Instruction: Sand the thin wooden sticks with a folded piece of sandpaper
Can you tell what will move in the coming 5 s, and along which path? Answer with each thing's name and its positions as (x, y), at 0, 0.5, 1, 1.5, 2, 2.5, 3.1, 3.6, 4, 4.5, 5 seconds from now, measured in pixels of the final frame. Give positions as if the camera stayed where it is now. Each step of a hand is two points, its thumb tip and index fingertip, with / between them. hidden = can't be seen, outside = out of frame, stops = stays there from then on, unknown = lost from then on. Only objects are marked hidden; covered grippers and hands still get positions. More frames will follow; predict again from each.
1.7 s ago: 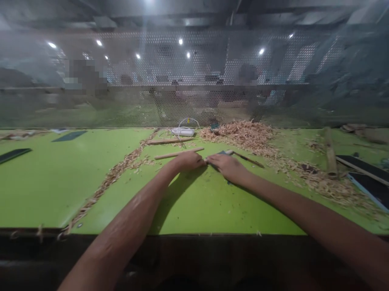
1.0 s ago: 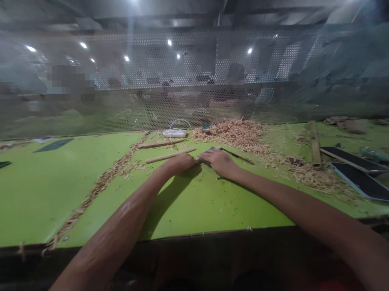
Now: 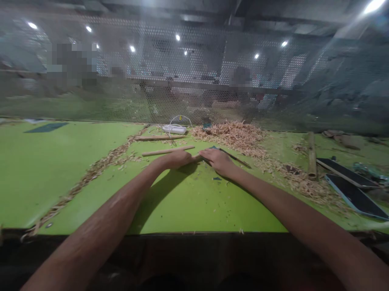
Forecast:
folded dark sandpaper: (211, 150) (208, 150) (209, 151) (207, 156) (201, 159) (208, 156) (204, 157) (201, 157) (200, 157) (204, 152) (209, 150)
left hand: (192, 160)/(188, 164) (195, 158)/(188, 165) (194, 159)/(185, 166) (195, 159)/(186, 165) (194, 159)/(186, 165) (193, 160)/(187, 164) (194, 160)/(186, 165) (192, 159)/(186, 166) (196, 158)/(189, 164) (199, 155)/(190, 162) (199, 155)/(192, 161)
right hand: (206, 157)/(196, 154) (201, 158)/(193, 157) (203, 157)/(194, 154) (207, 157)/(197, 152) (200, 159)/(191, 157) (206, 155)/(198, 154) (203, 157)/(194, 155) (203, 157)/(193, 151) (206, 156)/(193, 150) (207, 156)/(194, 150) (211, 153)/(198, 145)

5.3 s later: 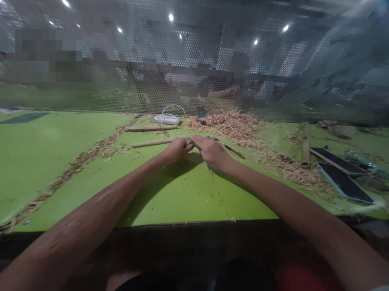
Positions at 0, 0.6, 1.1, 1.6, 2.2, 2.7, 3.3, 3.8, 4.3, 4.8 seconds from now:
folded dark sandpaper: (196, 144) (195, 145) (196, 143) (196, 145) (208, 140) (212, 139) (204, 139) (199, 141) (206, 141) (197, 140)
left hand: (194, 144)/(189, 150) (194, 146)/(189, 150) (194, 146)/(189, 152) (191, 147)/(186, 152) (194, 143)/(188, 150) (191, 138)/(183, 148) (194, 139)/(182, 151) (192, 135)/(181, 152) (190, 136)/(181, 150) (187, 131)/(181, 142)
right hand: (203, 144)/(188, 137) (202, 145)/(188, 138) (201, 145)/(193, 142) (200, 145)/(194, 143) (209, 141)/(197, 136) (211, 140)/(201, 135) (207, 141)/(195, 135) (203, 143)/(190, 135) (199, 146)/(184, 139) (201, 143)/(188, 135)

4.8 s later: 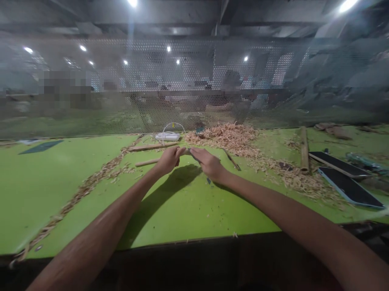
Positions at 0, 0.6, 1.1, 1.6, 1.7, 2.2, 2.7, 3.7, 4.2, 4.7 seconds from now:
pale wooden stick: (187, 152) (183, 149) (185, 154) (184, 155) (185, 155) (190, 155) (190, 157) stops
folded dark sandpaper: (194, 154) (199, 155) (195, 156) (192, 157) (198, 156) (205, 157) stops
left hand: (185, 147)/(179, 158) (172, 144)/(170, 149) (177, 146)/(171, 155) (177, 146)/(172, 146) (177, 145)/(173, 148) (182, 148)/(183, 147) (182, 150)/(183, 149) (183, 151)/(183, 152) (183, 151)/(183, 152) (185, 151)/(187, 152)
right hand: (198, 157)/(185, 150) (200, 158)/(190, 150) (201, 161)/(189, 152) (200, 161)/(187, 152) (204, 160)/(192, 153) (206, 157)/(193, 154) (204, 158)/(193, 159) (206, 160)/(193, 156) (203, 157)/(199, 160) (201, 156)/(195, 157)

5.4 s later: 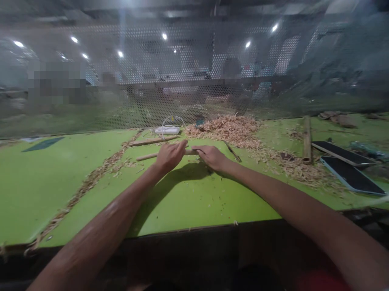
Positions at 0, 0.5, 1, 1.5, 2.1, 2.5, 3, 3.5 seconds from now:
right hand: (196, 150)/(190, 151) (201, 149)/(198, 153) (200, 151)/(195, 152) (200, 150)/(198, 154) (193, 153)/(184, 149) (199, 149)/(194, 150) (199, 149)/(196, 153) (196, 147)/(194, 154)

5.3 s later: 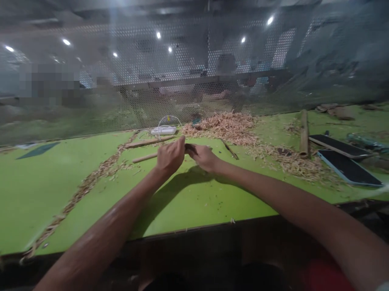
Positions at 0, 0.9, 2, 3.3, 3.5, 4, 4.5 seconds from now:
pale wooden stick: (187, 147) (183, 147) (188, 150) (194, 152) (191, 150) (173, 136) (171, 153)
folded dark sandpaper: (190, 148) (198, 146) (194, 148) (204, 150) (204, 148) (197, 142) (203, 138)
left hand: (182, 144)/(183, 139) (171, 134)/(173, 137) (180, 146)/(181, 143) (194, 157)/(195, 149) (193, 155)/(193, 149) (178, 133)/(177, 135) (186, 146)/(181, 151)
right hand: (184, 150)/(180, 154) (201, 149)/(193, 146) (193, 150)/(186, 147) (201, 149)/(196, 149) (205, 147)/(197, 148) (195, 142)/(191, 144) (205, 139)/(196, 129)

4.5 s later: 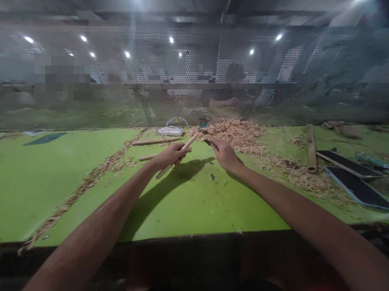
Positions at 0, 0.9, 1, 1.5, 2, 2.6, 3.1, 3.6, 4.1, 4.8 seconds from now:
pale wooden stick: (177, 155) (195, 160) (195, 159) (198, 159) stops
folded dark sandpaper: (210, 143) (204, 158) stops
left hand: (193, 150)/(187, 154) (196, 159)/(193, 162) (196, 159)/(192, 163) (197, 159)/(192, 162) (196, 159)/(192, 163) (196, 160)/(192, 164) (199, 160)/(193, 163) (198, 160)/(194, 162) (197, 160)/(194, 163) (197, 157)/(194, 162)
right hand: (212, 144)/(203, 134) (205, 158)/(201, 160) (203, 158)/(200, 160) (202, 158)/(202, 160) (199, 160)/(200, 160) (199, 159)/(199, 161) (203, 157)/(202, 162) (202, 157)/(203, 161) (199, 158)/(200, 160) (200, 159)/(201, 160)

